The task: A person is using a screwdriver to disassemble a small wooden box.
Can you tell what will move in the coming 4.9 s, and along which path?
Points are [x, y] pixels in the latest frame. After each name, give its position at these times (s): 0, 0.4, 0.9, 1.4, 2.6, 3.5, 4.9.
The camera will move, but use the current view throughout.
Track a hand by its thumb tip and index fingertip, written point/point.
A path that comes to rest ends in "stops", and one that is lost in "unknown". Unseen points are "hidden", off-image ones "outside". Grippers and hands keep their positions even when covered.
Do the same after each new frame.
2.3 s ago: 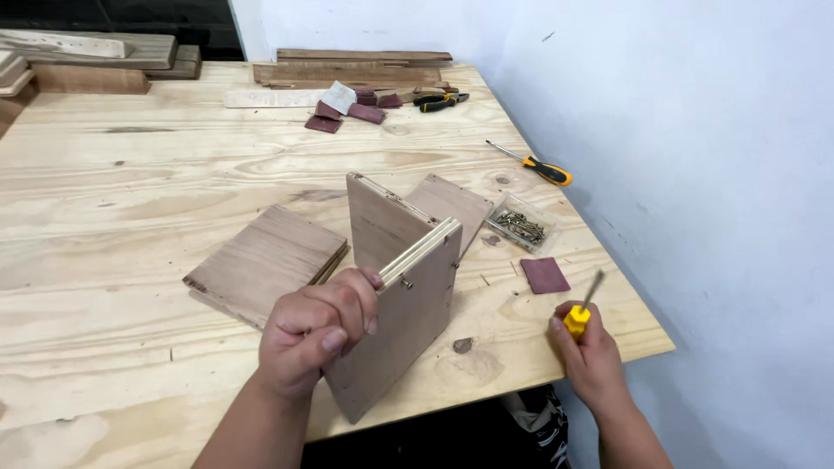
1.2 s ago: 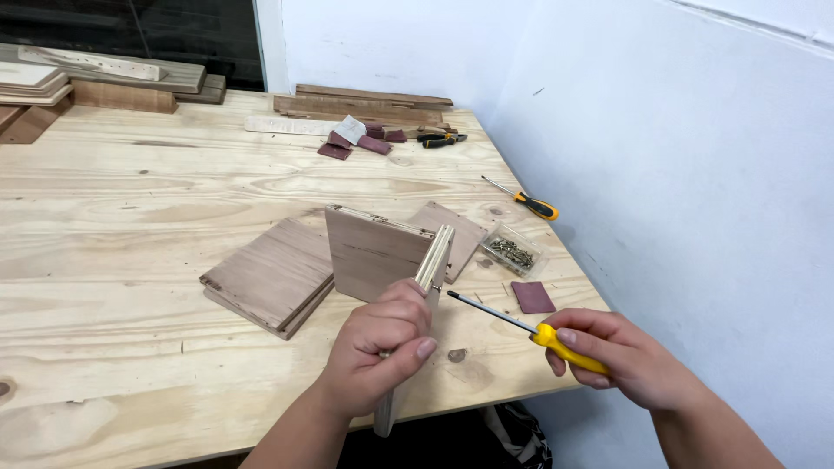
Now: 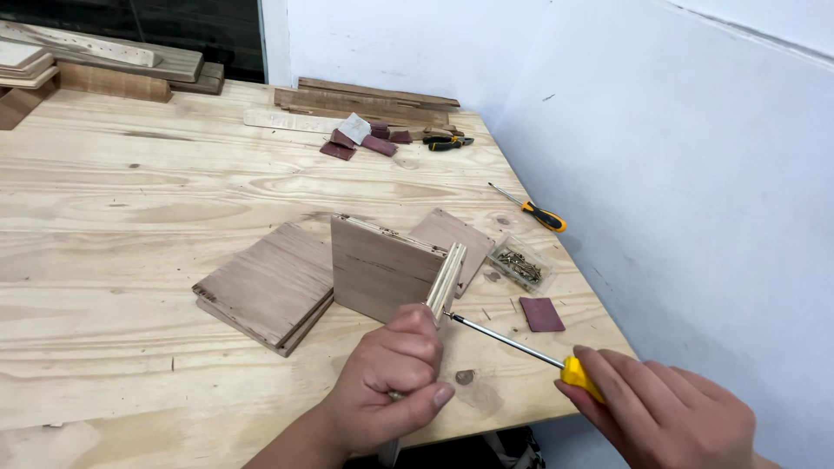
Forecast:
yellow-handled screwdriver: [568, 369] [604, 332] [504, 273] [498, 302] [593, 403] [583, 407] [503, 223]
two plywood panels screwed together: [410, 289] [411, 315] [462, 314] [413, 339] [430, 347] [437, 354] [455, 331]
left hand: [453, 387]/[402, 401] [419, 383]/[387, 405] outside [453, 273]/[450, 260] [414, 285]/[378, 263] [424, 292]/[399, 280] [391, 318]/[390, 306]
right hand: [561, 377]/[589, 356] [623, 346]/[618, 332] [479, 294]/[475, 297] [470, 304]/[464, 307] [540, 400]/[531, 387] [542, 402]/[527, 390] [473, 251]/[491, 244]

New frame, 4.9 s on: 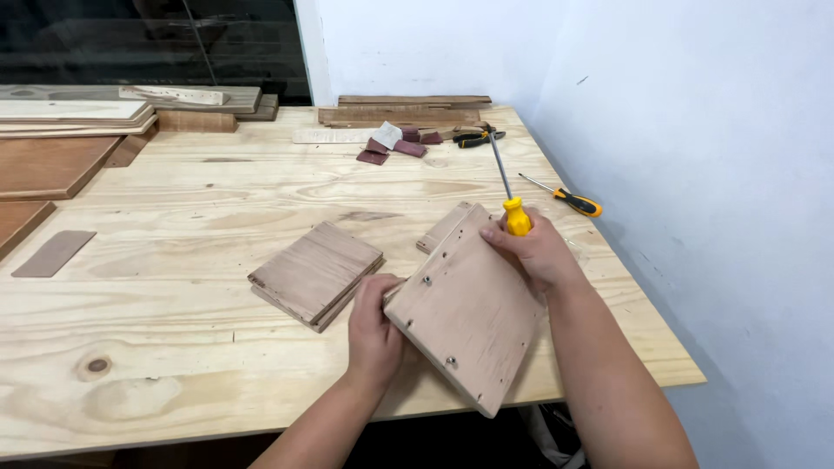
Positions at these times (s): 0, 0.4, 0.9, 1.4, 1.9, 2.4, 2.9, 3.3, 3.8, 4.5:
yellow-handled screwdriver: [512, 206] [534, 220] [528, 237] [559, 258] [526, 285] [545, 285] [512, 296] [545, 309] [566, 301] [582, 321]
two plywood panels screwed together: [465, 309] [454, 304] [454, 316] [460, 293] [455, 295] [458, 298] [454, 298] [453, 295] [447, 285] [453, 282]
loose square plywood panel: [315, 270] [315, 270] [315, 270] [315, 270] [295, 269] stops
left hand: [401, 295]/[400, 285] [408, 276]/[416, 260] [391, 300]/[410, 302] [434, 266]/[430, 260] [442, 289]/[435, 283] [449, 294]/[440, 285] [449, 300]/[443, 291] [453, 302]/[447, 285] [453, 306]/[446, 303] [443, 284]/[439, 284]
right hand: [483, 235]/[503, 227] [498, 228]/[512, 233] [495, 252]/[511, 249] [577, 285]/[575, 271] [556, 289]/[537, 287] [576, 281]/[553, 291] [544, 317]/[526, 283] [547, 323]/[567, 344] [583, 318]/[608, 307] [594, 353]/[588, 327]

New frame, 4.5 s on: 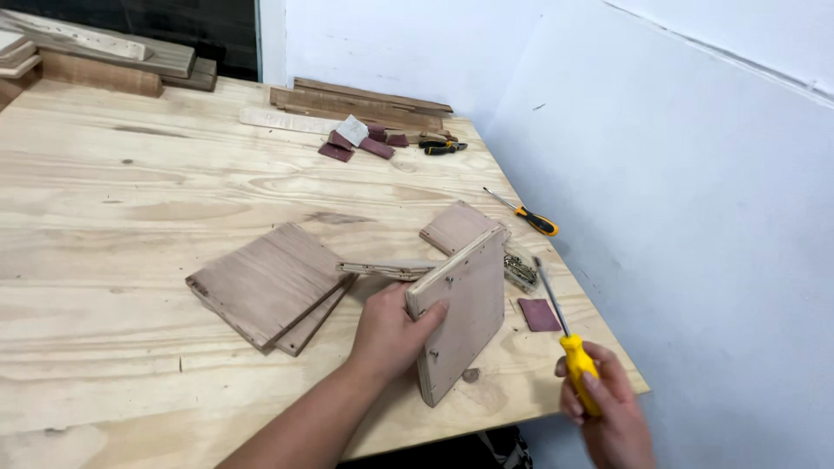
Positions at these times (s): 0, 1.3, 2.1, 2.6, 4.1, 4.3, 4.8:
yellow-handled screwdriver: [571, 344] [507, 425] [508, 426] [514, 439] [521, 429] [512, 430] [491, 449]
two plywood panels screwed together: [450, 302] [437, 288] [440, 285] [448, 285] [459, 295] [455, 296] [445, 292]
left hand: [442, 304]/[431, 303] [447, 321]/[430, 308] [452, 323]/[434, 312] [456, 328]/[445, 308] [459, 326]/[452, 302] [456, 321]/[448, 297] [438, 313]/[417, 325]
right hand: [583, 376]/[575, 350] [527, 434]/[508, 426] [532, 427]/[508, 422] [534, 437]/[507, 466] [536, 456]/[531, 419] [514, 448]/[526, 414] outside/[483, 449]

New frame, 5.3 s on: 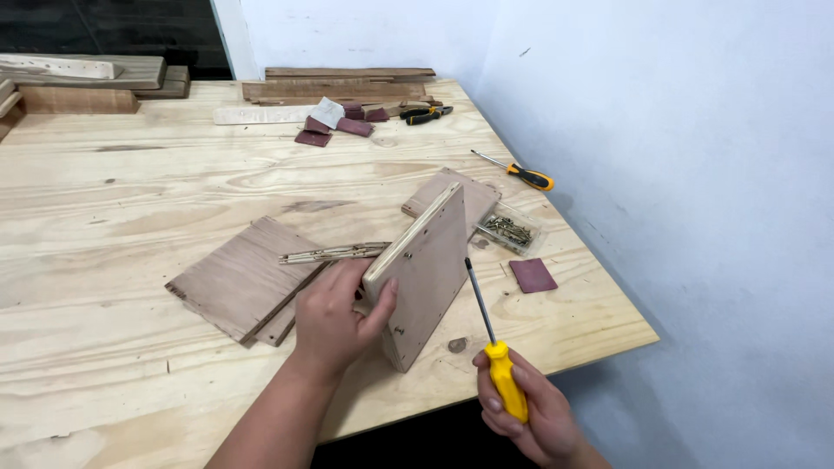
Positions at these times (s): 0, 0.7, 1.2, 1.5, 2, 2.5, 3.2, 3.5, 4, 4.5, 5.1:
yellow-handled screwdriver: [496, 352] [554, 352] [518, 380] [528, 395] [529, 395] [532, 398] [534, 395] [538, 398] [534, 402] stops
two plywood panels screwed together: [410, 271] [436, 275] [418, 246] [414, 258] [409, 259] [409, 258] [411, 258] [415, 256] [410, 253] [406, 259] [404, 256]
left hand: [390, 278]/[377, 267] [497, 355]/[473, 345] [451, 317]/[436, 322] [445, 336]/[424, 342] [447, 336]/[426, 344] [450, 334]/[427, 343] [446, 334]/[427, 346] [444, 323]/[422, 337] [429, 300]/[421, 328] [434, 304]/[429, 331] [426, 301]/[420, 327]
right hand: [509, 367]/[476, 365] [567, 358]/[536, 365] [540, 384]/[519, 377] [545, 402]/[527, 396] [546, 393]/[523, 400] [549, 393]/[528, 403] [549, 396]/[533, 412] [549, 404]/[535, 408] [545, 423]/[539, 395] [541, 433]/[527, 420] [530, 415]/[536, 382]

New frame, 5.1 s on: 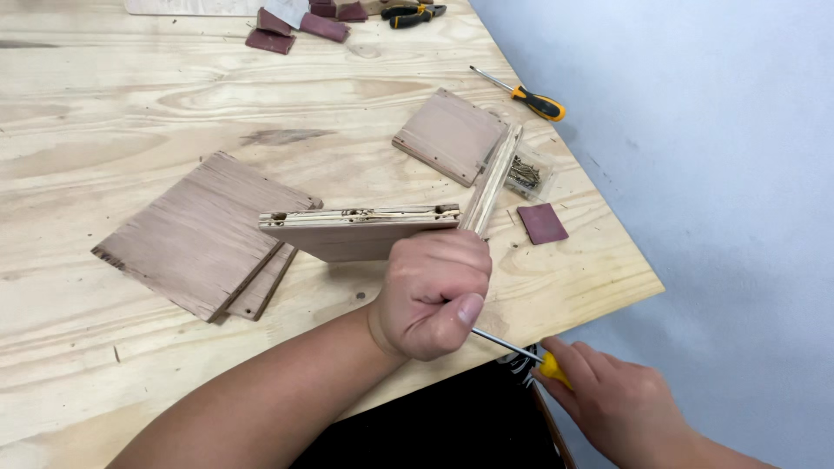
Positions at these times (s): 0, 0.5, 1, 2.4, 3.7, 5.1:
yellow-handled screwdriver: [547, 363] [544, 364] [535, 365] [527, 356] [559, 345] [545, 359]
two plywood panels screwed together: [435, 223] [427, 229] [422, 223] [408, 217] [415, 214] [414, 212]
left hand: [478, 295]/[454, 314] [480, 300]/[450, 318] [471, 285]/[449, 311] [457, 268]/[430, 297] [474, 281]/[446, 303] [455, 267]/[430, 293]
right hand: [542, 374]/[551, 341] [537, 367]/[527, 396] [534, 353]/[526, 394] [519, 373]/[495, 362] [579, 350]/[556, 363] [545, 360]/[547, 384]

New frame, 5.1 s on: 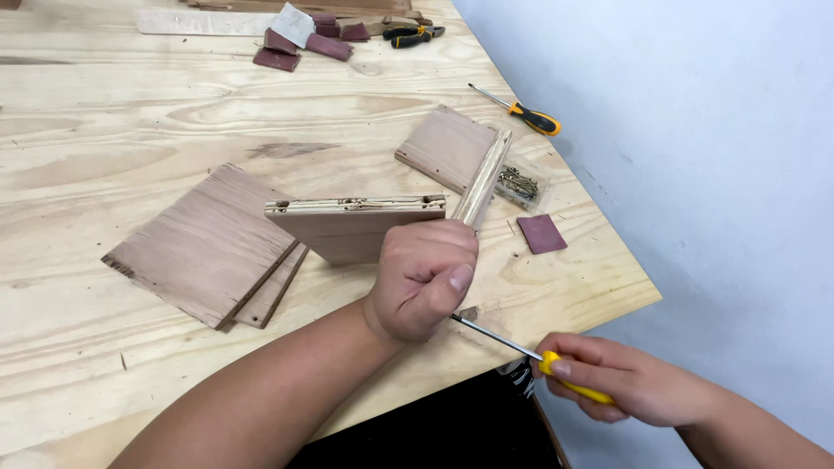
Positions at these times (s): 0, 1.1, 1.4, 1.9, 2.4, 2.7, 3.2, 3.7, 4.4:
two plywood panels screwed together: [426, 216] [422, 223] [418, 220] [409, 213] [411, 218] [414, 216] [419, 218] [436, 222] [432, 222]
left hand: [468, 267]/[440, 294] [469, 269]/[438, 297] [468, 263]/[437, 293] [452, 258]/[432, 289] [466, 268]/[439, 294] [469, 267]/[442, 293] [517, 288]/[454, 305] [522, 300]/[513, 319] [512, 302]/[501, 317]
right hand: [548, 363]/[551, 387] [545, 363]/[575, 357] [544, 361]/[527, 370] [528, 356]/[570, 346] [548, 368]/[538, 353] [537, 382]/[527, 377] stops

